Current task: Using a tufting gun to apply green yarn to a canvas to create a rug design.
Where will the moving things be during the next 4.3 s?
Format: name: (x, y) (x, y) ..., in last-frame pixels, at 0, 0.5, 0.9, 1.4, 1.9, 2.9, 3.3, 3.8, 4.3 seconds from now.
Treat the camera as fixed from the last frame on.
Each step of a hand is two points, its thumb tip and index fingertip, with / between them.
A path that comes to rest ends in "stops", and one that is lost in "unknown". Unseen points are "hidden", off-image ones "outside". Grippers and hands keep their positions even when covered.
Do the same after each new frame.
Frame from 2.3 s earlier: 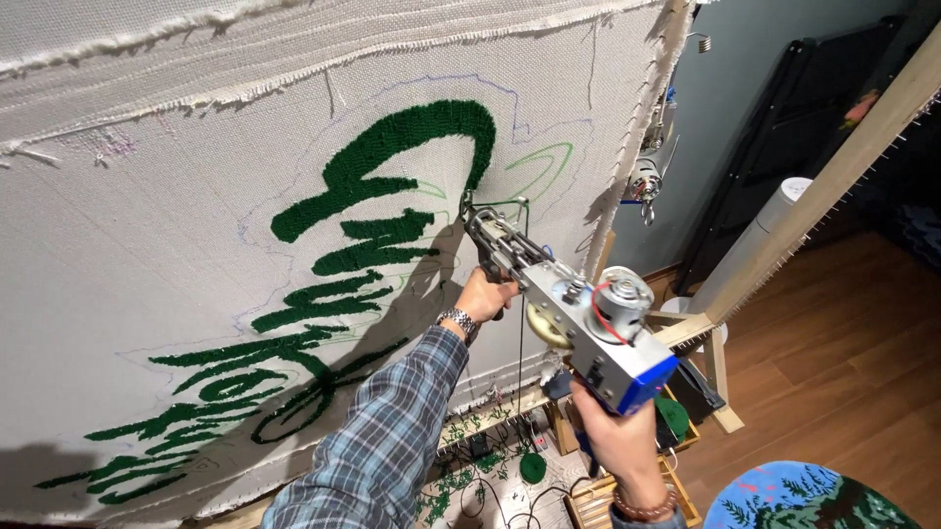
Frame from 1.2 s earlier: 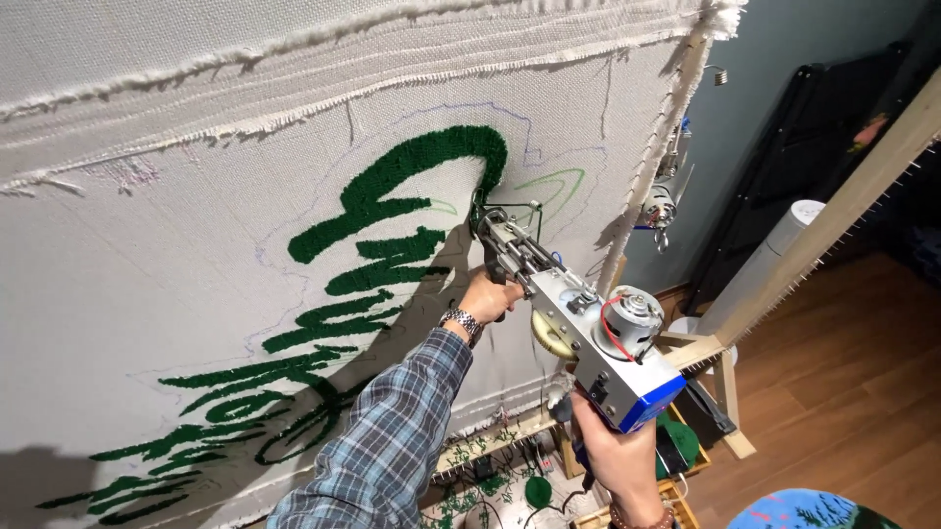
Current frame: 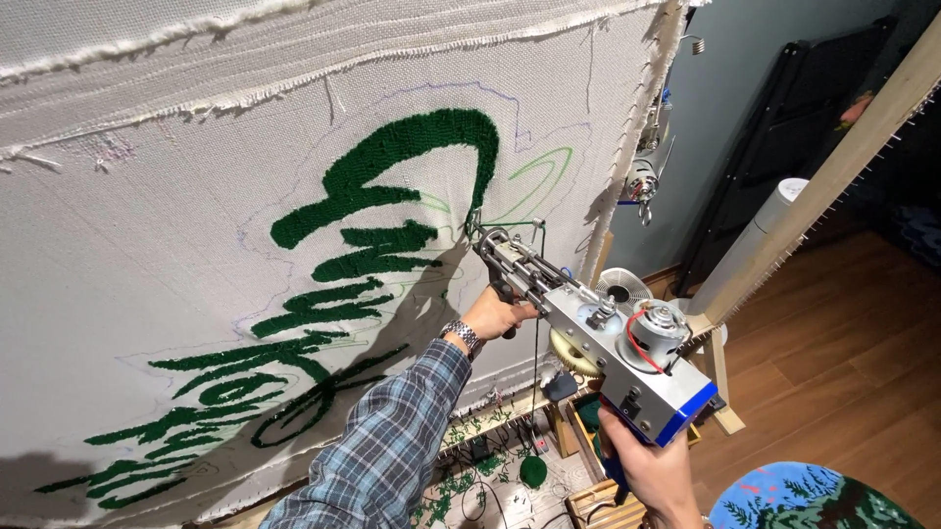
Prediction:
silver and blue tufting gun: (597, 332) (581, 317) (566, 301) (593, 303) (634, 322) (607, 316) (602, 310) (558, 293) (558, 289)
left hand: (543, 309)/(535, 314) (523, 293)/(512, 301) (507, 277)/(500, 284) (536, 291)/(515, 287) (454, 212)/(477, 223) (541, 297)/(536, 289) (543, 292)/(529, 299) (516, 266)/(502, 269) (488, 244)/(492, 246)
right hand: (603, 414)/(606, 409) (579, 388)/(594, 365) (557, 367)/(578, 339) (595, 373)/(601, 366) (642, 393)/(648, 389) (615, 392)/(620, 382) (611, 384)/(614, 376) (559, 367)/(570, 346) (552, 358)/(563, 334)

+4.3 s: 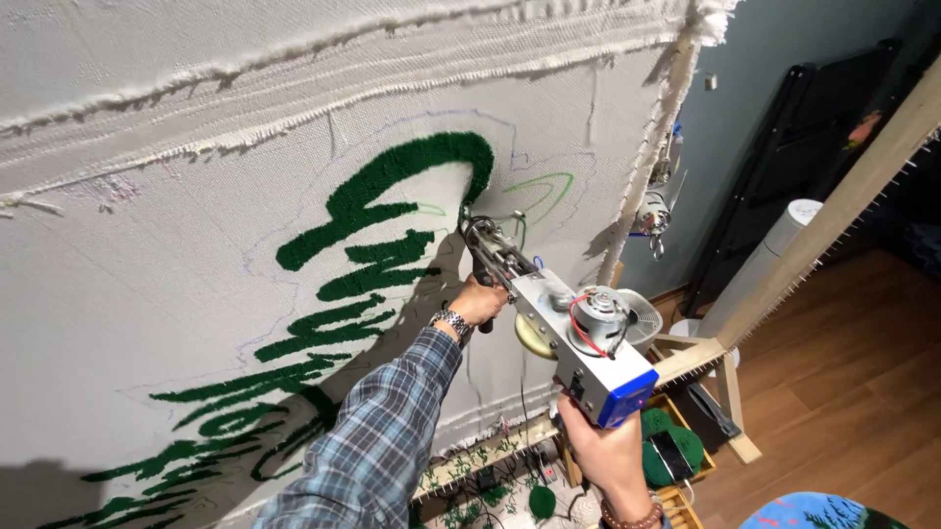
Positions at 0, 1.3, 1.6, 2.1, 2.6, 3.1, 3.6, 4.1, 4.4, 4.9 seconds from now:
silver and blue tufting gun: (563, 320) (635, 374) (625, 372) (609, 357) (574, 324) (572, 317) (579, 317) (637, 354) (641, 363) (616, 354)
left hand: (492, 271)/(496, 273) (564, 341)/(557, 347) (557, 349)/(552, 351) (551, 341)/(526, 339) (520, 299)/(507, 298) (525, 292)/(520, 296) (526, 288)/(527, 288) (560, 321)/(554, 328) (568, 334)/(560, 341) (552, 337)/(542, 337)
right hand: (557, 400)/(569, 372) (637, 459)/(640, 453) (631, 461)/(633, 454) (617, 443)/(619, 439) (575, 402)/(586, 369) (573, 394)/(578, 369) (577, 392)/(585, 361) (643, 438)/(647, 435) (644, 449)/(648, 442) (621, 436)/(624, 436)

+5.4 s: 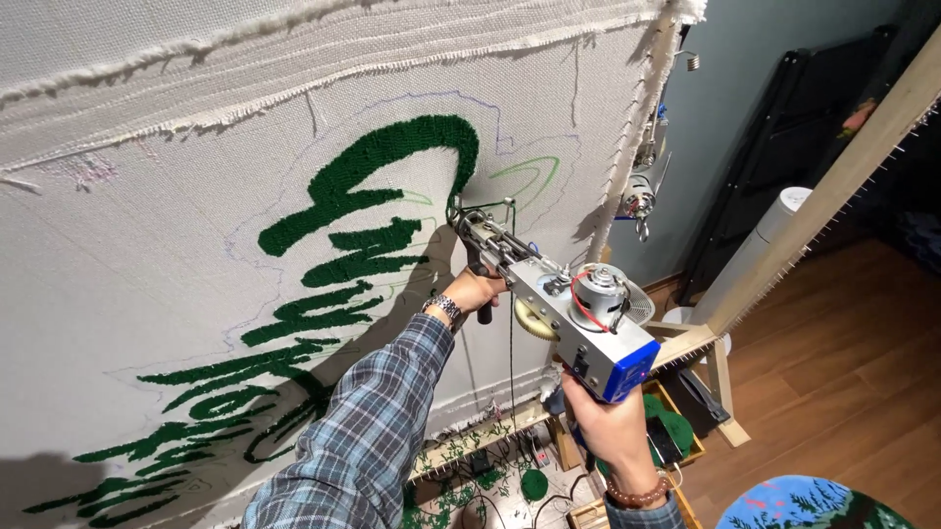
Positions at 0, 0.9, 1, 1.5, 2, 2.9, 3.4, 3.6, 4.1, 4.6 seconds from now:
silver and blue tufting gun: (560, 306) (566, 300) (569, 299) (622, 330) (650, 346) (653, 347) (650, 350) (647, 349) (635, 346) (631, 347)
left hand: (513, 283)/(508, 284) (513, 273)/(503, 275) (512, 268)/(496, 265) (549, 311)/(546, 314) (564, 320)/(555, 325) (467, 217)/(466, 211) (465, 232)/(457, 215) (467, 229)/(456, 208) (471, 240)/(464, 195) (472, 236)/(451, 199)
right hand: (562, 379)/(571, 353) (562, 373)/(558, 358) (565, 371)/(570, 351) (629, 415)/(634, 407) (649, 428)/(658, 431) (654, 426)/(664, 422) (654, 429)/(666, 426) (650, 430)/(659, 427) (639, 430)/(645, 428) (632, 431)/(639, 413)

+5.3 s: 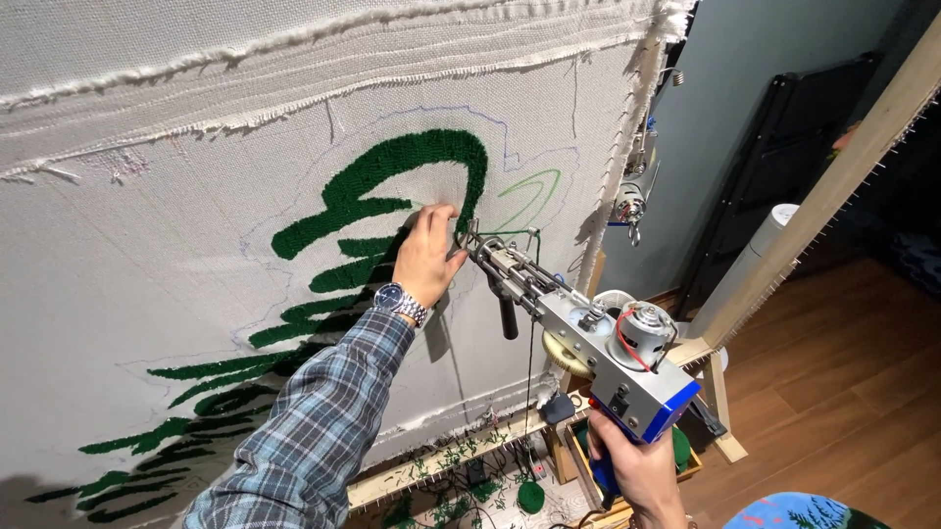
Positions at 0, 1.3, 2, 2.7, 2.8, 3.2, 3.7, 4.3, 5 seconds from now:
silver and blue tufting gun: (591, 335) (567, 318) (613, 343) (581, 323) (569, 314) (556, 304) (556, 306) (558, 300) (626, 326)
left hand: (465, 254)/(453, 217) (485, 285)/(462, 315) (518, 305)/(497, 337) (498, 292)/(478, 321) (493, 284)/(473, 314) (484, 272)/(468, 302) (486, 268)/(470, 299) (486, 261)/(468, 291) (546, 298)/(543, 313)
right hand: (590, 414)/(597, 413) (559, 391)/(558, 398) (610, 427)/(612, 429) (578, 401)/(584, 405) (568, 389)/(567, 399) (548, 375)/(543, 389) (548, 375)/(544, 390) (547, 369)/(549, 358) (627, 402)/(633, 407)

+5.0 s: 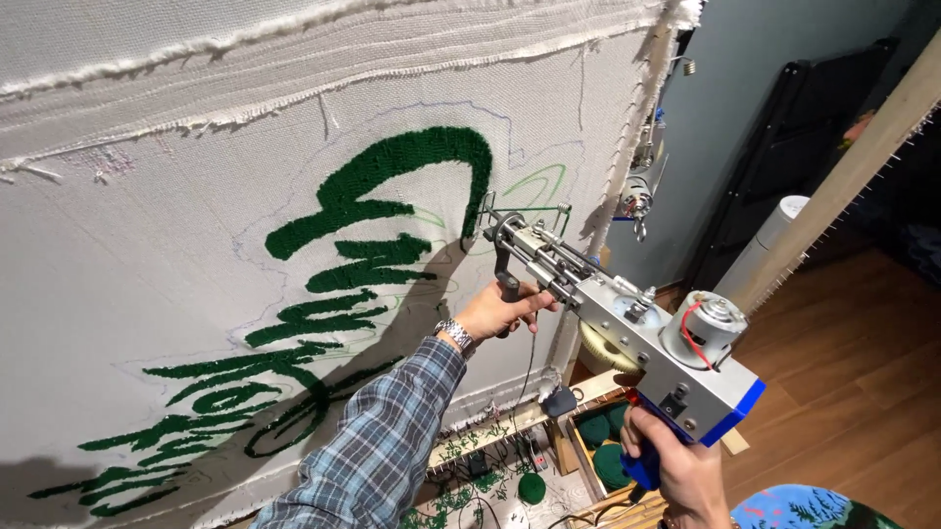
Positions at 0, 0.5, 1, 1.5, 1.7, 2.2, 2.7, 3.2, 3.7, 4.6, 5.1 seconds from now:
silver and blue tufting gun: (632, 328) (646, 332) (628, 340) (609, 346) (625, 347) (642, 344) (638, 343) (636, 344) (634, 346) (625, 348) (615, 355)
left hand: (550, 297)/(547, 312) (560, 309)/(559, 309) (545, 327)/(551, 329) (534, 343)/(538, 331) (517, 328)/(502, 291) (463, 228)/(457, 222) (462, 237)/(460, 234) (461, 230)/(453, 223) (473, 231)/(465, 204) (463, 250)/(448, 214) (527, 340)/(511, 315)
right hand: (633, 406)/(639, 410) (646, 416)/(647, 402) (630, 424)/(631, 422) (615, 426)/(619, 423) (630, 426)/(633, 428) (637, 422)/(638, 412) (636, 421)/(637, 410) (636, 423)/(635, 409) (634, 426)/(634, 416) (628, 430)/(630, 413) (618, 441)/(623, 433)

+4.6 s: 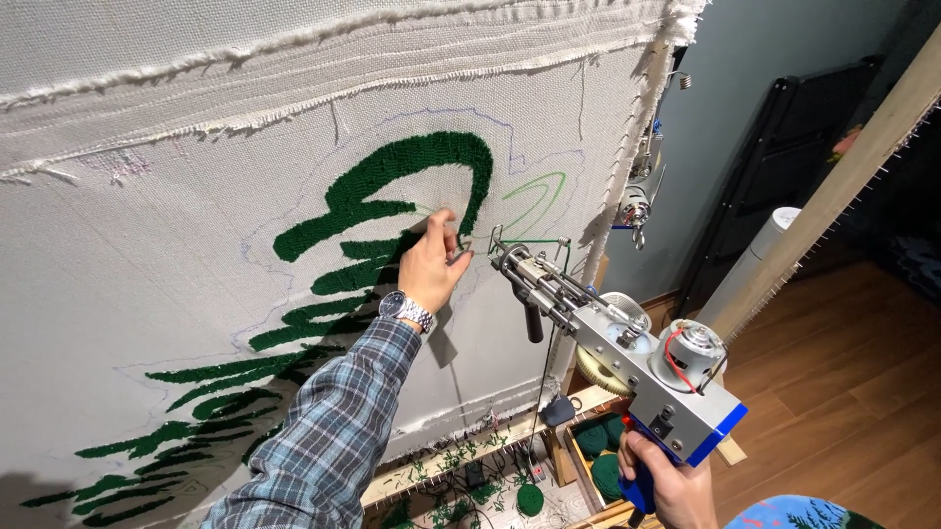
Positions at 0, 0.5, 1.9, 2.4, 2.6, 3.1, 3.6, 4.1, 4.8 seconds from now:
silver and blue tufting gun: (626, 351) (617, 358) (595, 386) (591, 379) (591, 376) (583, 367) (555, 340) (558, 337) (596, 374)
left hand: (467, 254)/(452, 219) (530, 344)/(513, 320) (531, 343)/(503, 351) (534, 339)/(520, 334) (533, 338)/(521, 333) (528, 334)/(518, 328) (507, 307)/(501, 308) (510, 303)/(503, 306) (538, 337)/(529, 334)
right hand: (631, 432)/(632, 416) (621, 444)/(626, 436) (592, 455)/(630, 425) (593, 449)/(624, 427) (593, 444)/(632, 419) (588, 441)/(622, 422) (556, 410)/(571, 390) (561, 405)/(579, 395) (619, 460)/(659, 422)

